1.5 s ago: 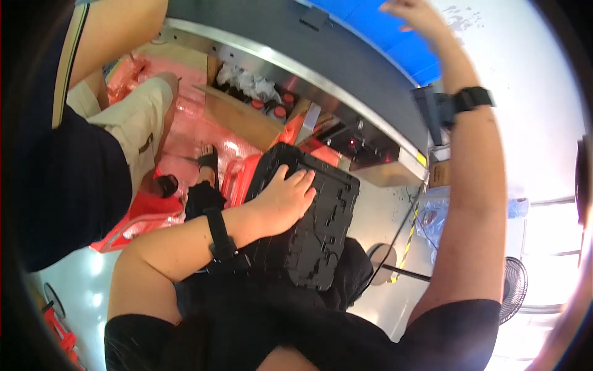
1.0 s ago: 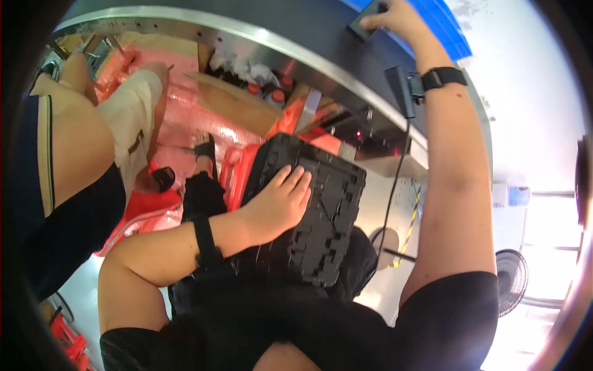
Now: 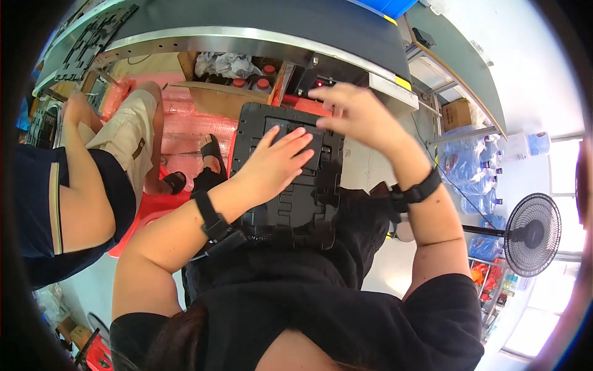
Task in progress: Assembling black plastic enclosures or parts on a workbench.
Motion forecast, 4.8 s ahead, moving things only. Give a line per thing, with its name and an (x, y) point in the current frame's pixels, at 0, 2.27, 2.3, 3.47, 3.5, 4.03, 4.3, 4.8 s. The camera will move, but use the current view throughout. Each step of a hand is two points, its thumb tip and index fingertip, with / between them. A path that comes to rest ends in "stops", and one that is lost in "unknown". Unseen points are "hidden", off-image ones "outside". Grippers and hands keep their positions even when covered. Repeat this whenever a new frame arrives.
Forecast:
black molded plastic tray: (93, 42) (93, 42) (93, 42) (357, 64) (354, 62) (331, 95) (317, 121) (288, 191)
left hand: (295, 169)/(307, 148) (274, 220)/(275, 193) (274, 221)/(275, 195) (257, 31)/(268, 32) (253, 32)/(264, 34) (201, 77)/(212, 78) (193, 86)/(212, 83) (248, 140)/(234, 129)
right hand: (323, 122)/(316, 93) (304, 229)/(303, 207) (305, 228)/(303, 208) (308, 227)/(301, 203) (308, 227)/(301, 204) (265, 219)/(263, 194) (271, 223)/(269, 209) (326, 182)/(343, 166)

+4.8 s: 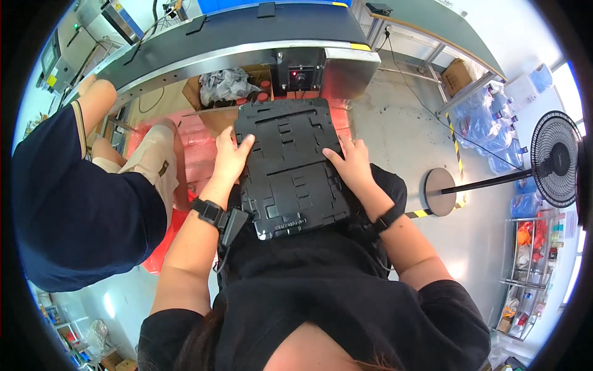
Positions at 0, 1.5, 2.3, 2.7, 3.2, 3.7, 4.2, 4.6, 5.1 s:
flat black battery: (266, 9) (370, 13) (302, 124) stops
flat black battery: (196, 25) (311, 9) (266, 106) (270, 127) stops
flat black battery: (132, 54) (132, 54) (132, 54) (132, 54) (342, 12) (365, 8) (381, 105) (324, 173) (307, 180)
flat black battery: hidden (170, 14) (170, 14) (170, 14) (170, 14) (296, 11) (336, 10) (316, 108) (288, 159)
left hand: (250, 134)/(238, 131) (321, 12)/outside (276, 81)/(285, 77) (273, 115)/(275, 103) (271, 115)/(279, 87) (297, 19)/(303, 3) (341, 21)/(335, 7) (306, 132)/(320, 80) (271, 212)/(270, 175)
right hand: (326, 154)/(340, 138) (388, 14)/(385, 7) (306, 114)/(295, 109) (301, 117)/(296, 104) (331, 11)/(350, 14) (370, 21)/(377, 12) (386, 136)/(380, 119) (327, 182)/(320, 168) (332, 146)/(311, 121)

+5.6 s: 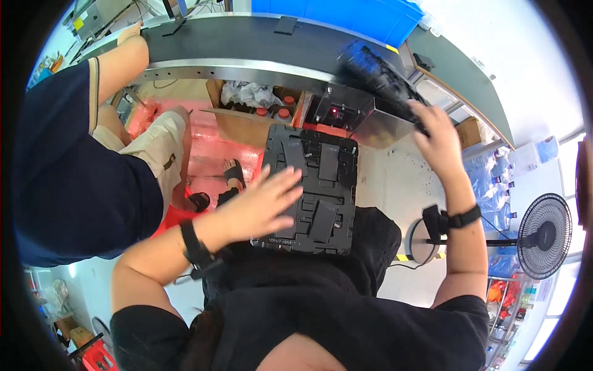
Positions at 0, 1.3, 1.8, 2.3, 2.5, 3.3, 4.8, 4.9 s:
black molded plastic tray: (385, 82) (431, 143) (401, 128) (404, 139) (394, 133) (421, 164) (159, 223) (159, 224)
flat black battery: (286, 25) (277, 14) (309, 29) (289, 5) (289, 25) (319, 43) (177, 140) (174, 139)
flat black battery: (172, 27) hidden (309, 34) (289, 11) (289, 29) hidden (178, 112) (175, 112)
flat black battery: hidden hidden hidden (255, 22) (280, 31) hidden (191, 108) (189, 108)
left hand: (287, 217)/(300, 186) (272, 28)/(287, 1) (304, 45)/(313, 26) (283, 21)/outside (278, 36)/(297, 19) (320, 53)/(322, 33) (129, 87)/(140, 79) (126, 80)/(135, 73)
right hand: (422, 132)/(418, 103) (453, 246)/(449, 238) (445, 242)/(441, 236) (440, 243)/(435, 237) (443, 248)/(439, 241) (449, 264)/(445, 252) (326, 219)/(329, 198) (325, 217)/(331, 198)

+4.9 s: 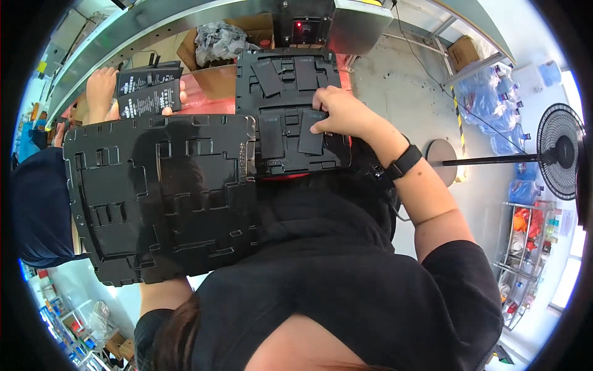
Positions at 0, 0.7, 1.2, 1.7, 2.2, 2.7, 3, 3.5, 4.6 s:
black molded plastic tray: (162, 195) (159, 195) (158, 197) (158, 196) (154, 202) (153, 202) (155, 201) (159, 198) (174, 171)
flat black battery: (149, 99) (146, 98) (145, 96) (145, 95) (138, 97) (136, 97) (138, 95) (146, 98) (195, 79)
flat black battery: (149, 82) (145, 79) (144, 76) (145, 74) (137, 76) (135, 76) (137, 74) (144, 78) (197, 57)
flat black battery: (158, 69) (150, 66) (153, 63) (152, 60) (142, 62) (142, 62) (144, 60) (151, 65) (204, 50)
left hand: (93, 66)/(100, 58) (227, 64)/(232, 50) (257, 94)/(270, 87) (258, 96)/(268, 91) (257, 99)/(266, 92) (241, 97)/(251, 85) (171, 78)/(170, 65) (110, 82)/(109, 78) (148, 102)/(151, 101)
right hand: (315, 129)/(318, 108) (313, 144)/(304, 129) (317, 123)/(303, 112) (315, 143)/(301, 119) (269, 153)/(262, 120) (290, 129)/(283, 112) (306, 132)/(293, 122) (319, 78)/(314, 65) (333, 67)/(332, 57)

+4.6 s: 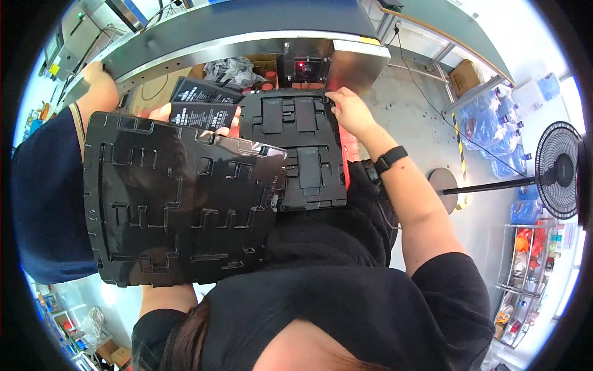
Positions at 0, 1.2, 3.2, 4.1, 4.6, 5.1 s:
black molded plastic tray: (181, 201) (187, 201) (289, 148) stops
flat black battery: (202, 116) (201, 114) (291, 131) (300, 184) (316, 166) (317, 113)
flat black battery: (204, 95) (200, 93) (286, 136) (298, 191) (314, 169) (309, 166)
flat black battery: (211, 87) (207, 84) (277, 144) (291, 200) (279, 172) (275, 168)
left hand: (158, 135)/(161, 134) (157, 37)/(153, 39) (288, 158)/(286, 119) (286, 178)/(286, 168) (272, 169)/(268, 143) (279, 188)/(282, 166)
right hand: (333, 107)/(331, 97) (311, 129)/(308, 115) (306, 139)/(295, 142) (311, 192)/(314, 198) (321, 173)/(330, 171) (327, 118)/(322, 121)

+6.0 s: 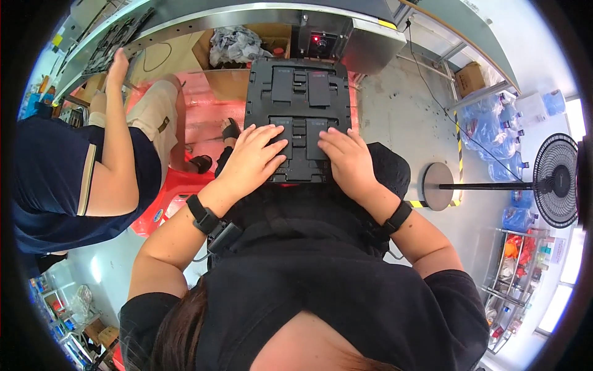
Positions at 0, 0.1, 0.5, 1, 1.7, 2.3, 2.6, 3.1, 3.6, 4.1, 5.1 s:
black molded plastic tray: (119, 42) (119, 42) (119, 42) (119, 42) (244, 47) (301, 115) (300, 117) (294, 123) (318, 133) (320, 137) (298, 96)
left hand: (280, 160)/(284, 142) (280, 148)/(283, 131) (277, 139)/(280, 122) (234, 75)/(231, 67) (184, 89)/(187, 79) (256, 140)/(254, 124) (258, 142)/(253, 123) (271, 140)/(260, 120) (274, 146)/(265, 130) (278, 148)/(268, 132) (279, 162)/(259, 132)
right hand: (332, 152)/(321, 137) (336, 127)/(326, 106) (326, 112)/(320, 93) (320, 115)/(317, 98) (362, 133)/(352, 118) (333, 124)/(350, 106) (333, 128)/(337, 117) (322, 138)/(329, 119) (321, 134)/(329, 117) (326, 140)/(333, 122) outside

